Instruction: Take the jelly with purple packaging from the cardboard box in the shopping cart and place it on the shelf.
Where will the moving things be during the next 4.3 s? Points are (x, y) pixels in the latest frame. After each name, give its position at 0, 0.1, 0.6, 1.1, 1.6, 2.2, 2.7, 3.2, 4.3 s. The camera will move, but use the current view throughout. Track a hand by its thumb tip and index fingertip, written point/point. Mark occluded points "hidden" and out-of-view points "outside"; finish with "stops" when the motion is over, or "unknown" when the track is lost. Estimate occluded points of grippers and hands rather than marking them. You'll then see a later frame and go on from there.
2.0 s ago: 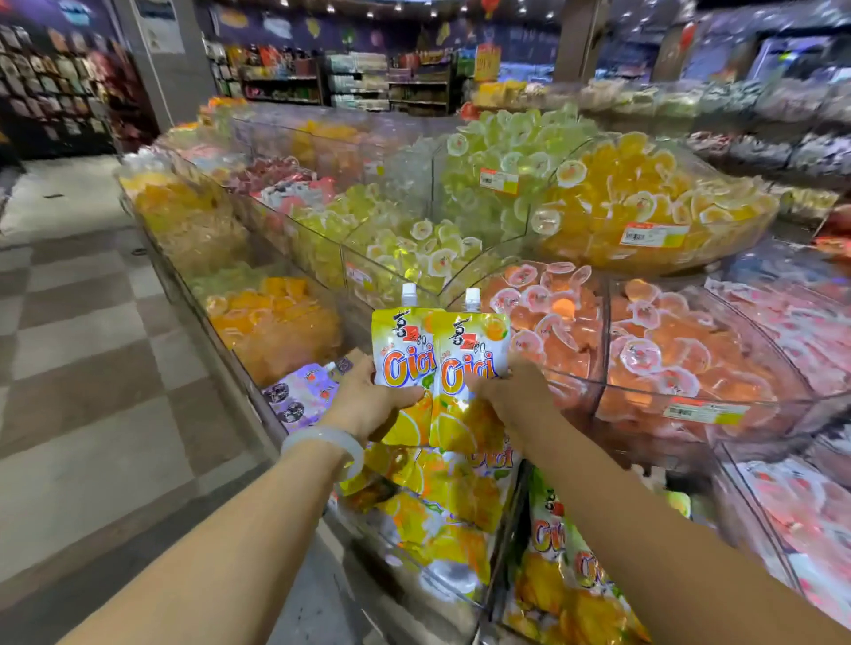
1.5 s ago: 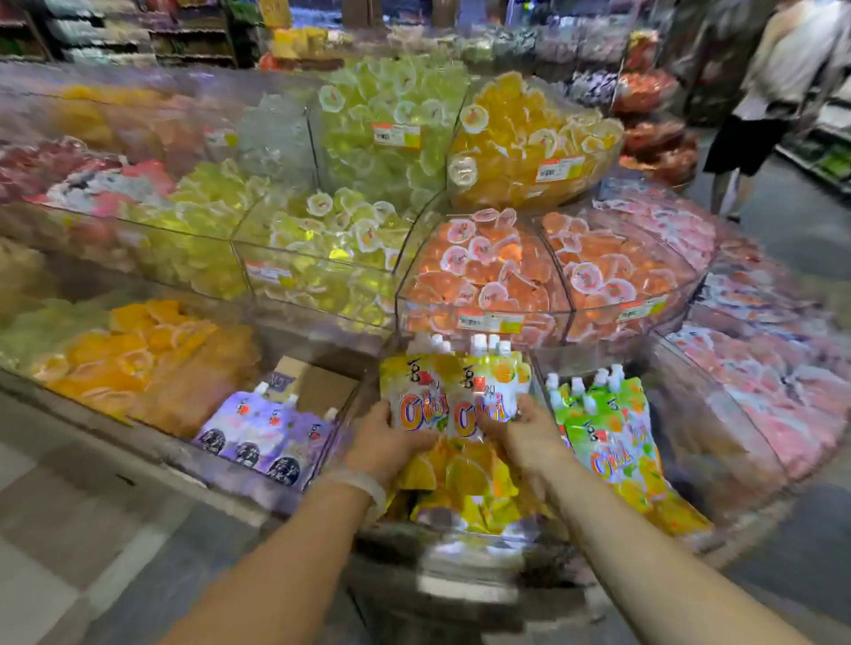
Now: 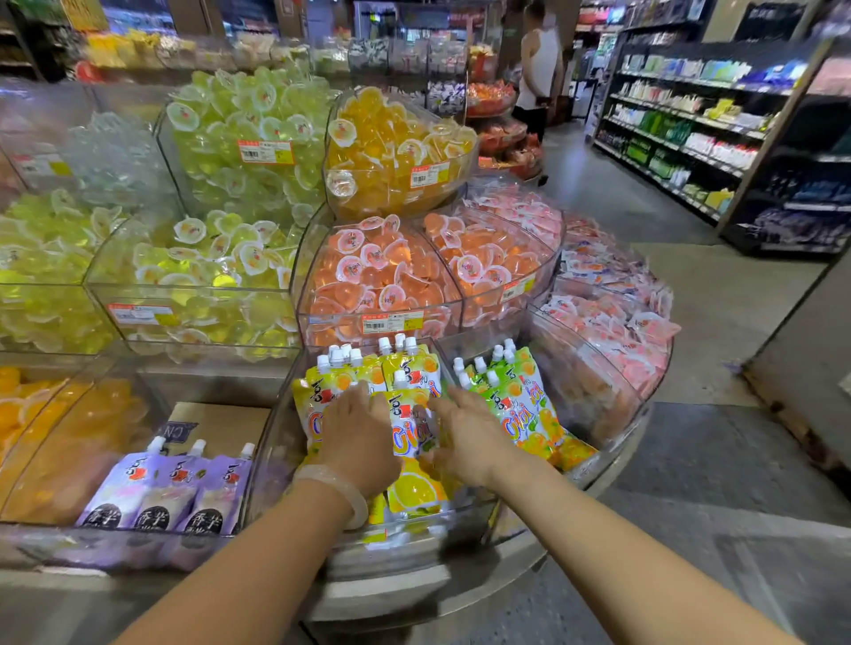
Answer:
left hand: (399, 442)/(379, 380) (439, 428)/(423, 362) (774, 455)/(763, 378) outside outside outside outside outside outside
right hand: (423, 449)/(427, 395) (458, 438)/(459, 378) (819, 466)/(836, 405) outside outside outside outside outside outside

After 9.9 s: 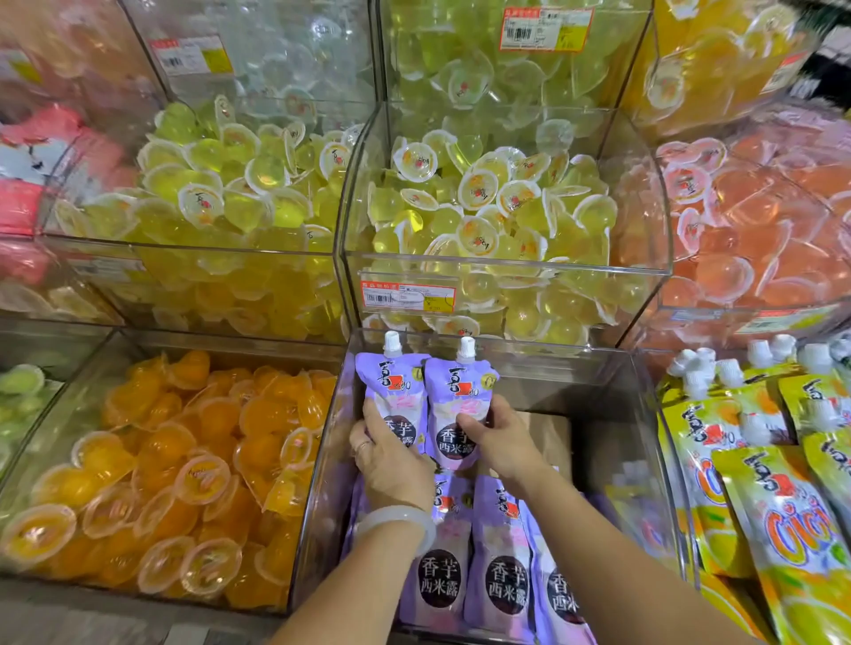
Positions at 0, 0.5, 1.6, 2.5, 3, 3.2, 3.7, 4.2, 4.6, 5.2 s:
left hand: (410, 451)/(368, 394) (470, 458)/(446, 391) outside outside outside outside outside outside outside outside
right hand: (459, 419)/(463, 414) (494, 454)/(506, 414) unknown

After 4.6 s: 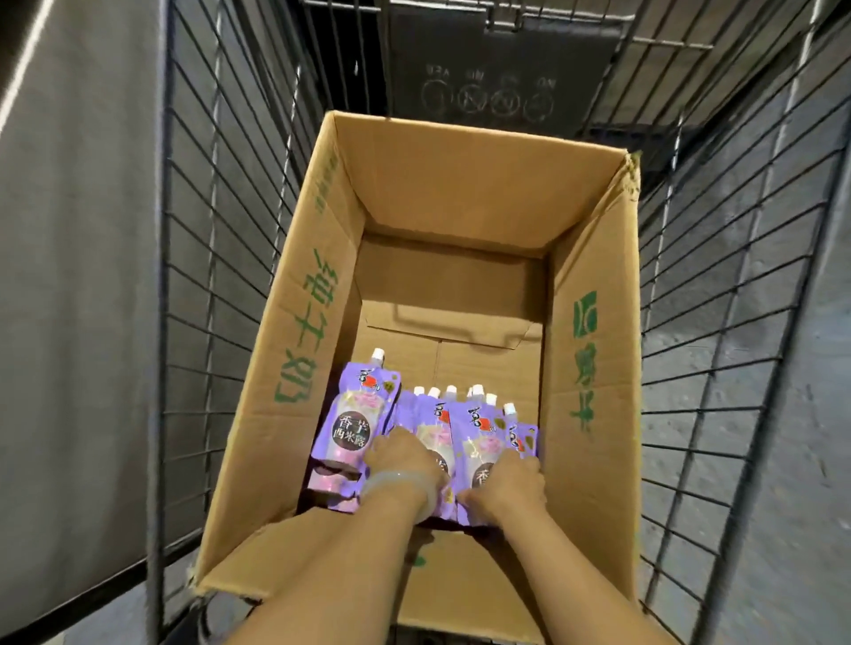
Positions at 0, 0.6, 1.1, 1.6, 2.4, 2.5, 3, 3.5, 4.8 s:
purple jelly pouch: (432, 446) (419, 433) (287, 209) hidden hidden hidden hidden hidden hidden
purple jelly pouch: (481, 452) (474, 448) (530, 188) hidden hidden hidden hidden hidden hidden
left hand: (435, 472)/(405, 448) (423, 459)/(408, 428) (385, 342)/(327, 233) unknown
right hand: (456, 487)/(500, 463) (460, 456)/(478, 438) (470, 276)/(499, 165) unknown

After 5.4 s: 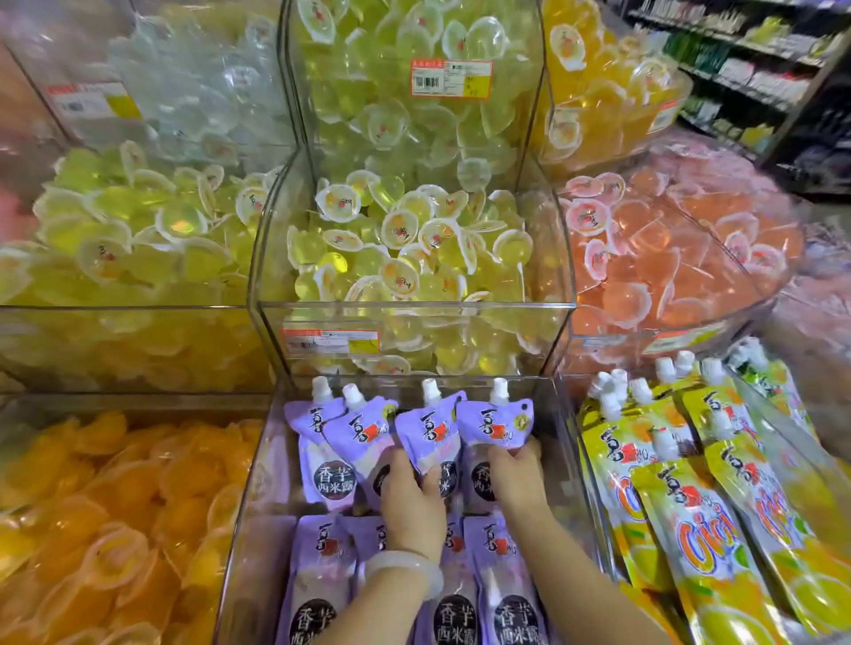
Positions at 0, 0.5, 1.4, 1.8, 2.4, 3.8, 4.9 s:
purple jelly pouch: (370, 450) (366, 455) (390, 446) (392, 446) (384, 447) (391, 459) (391, 459)
purple jelly pouch: (433, 450) (445, 458) (434, 457) (443, 452) (462, 454) (447, 460) (447, 460)
left hand: (427, 467)/(418, 468) (415, 452)/(419, 473) (396, 460)/(365, 430) (392, 464)/(370, 458) (432, 460)/(427, 422) (392, 466)/(367, 393) outside
right hand: (489, 454)/(482, 452) (481, 471)/(516, 480) (437, 456)/(443, 438) (423, 456)/(417, 412) (475, 465)/(485, 464) (452, 474)/(460, 414) outside

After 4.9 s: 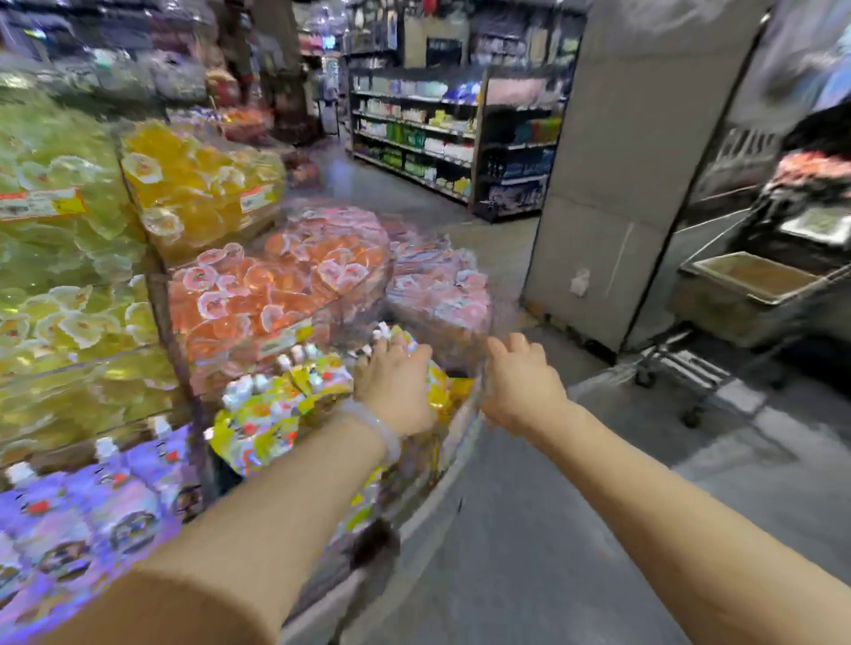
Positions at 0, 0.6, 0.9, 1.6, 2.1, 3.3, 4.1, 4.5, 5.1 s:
purple jelly pouch: hidden hidden hidden hidden hidden (719, 316) (767, 237) (793, 174) (727, 116)
purple jelly pouch: hidden hidden hidden hidden hidden (732, 322) (791, 237) (825, 172) (748, 117)
left hand: (438, 402)/(424, 351) (718, 344)/(716, 313) (757, 280)/(756, 258) (764, 236)/(764, 222) (758, 231)/(756, 223) (712, 313)/(710, 315) (767, 242)/(770, 236) (796, 181)/(797, 174) (740, 122)/(725, 116)
right hand: (482, 390)/(487, 342) (804, 358)/(810, 329) (816, 295)/(823, 273) (801, 241)/(805, 227) (789, 237)/(794, 231) (724, 322)/(736, 323) (782, 243)/(793, 235) (813, 179)/(823, 170) (743, 128)/(746, 112)

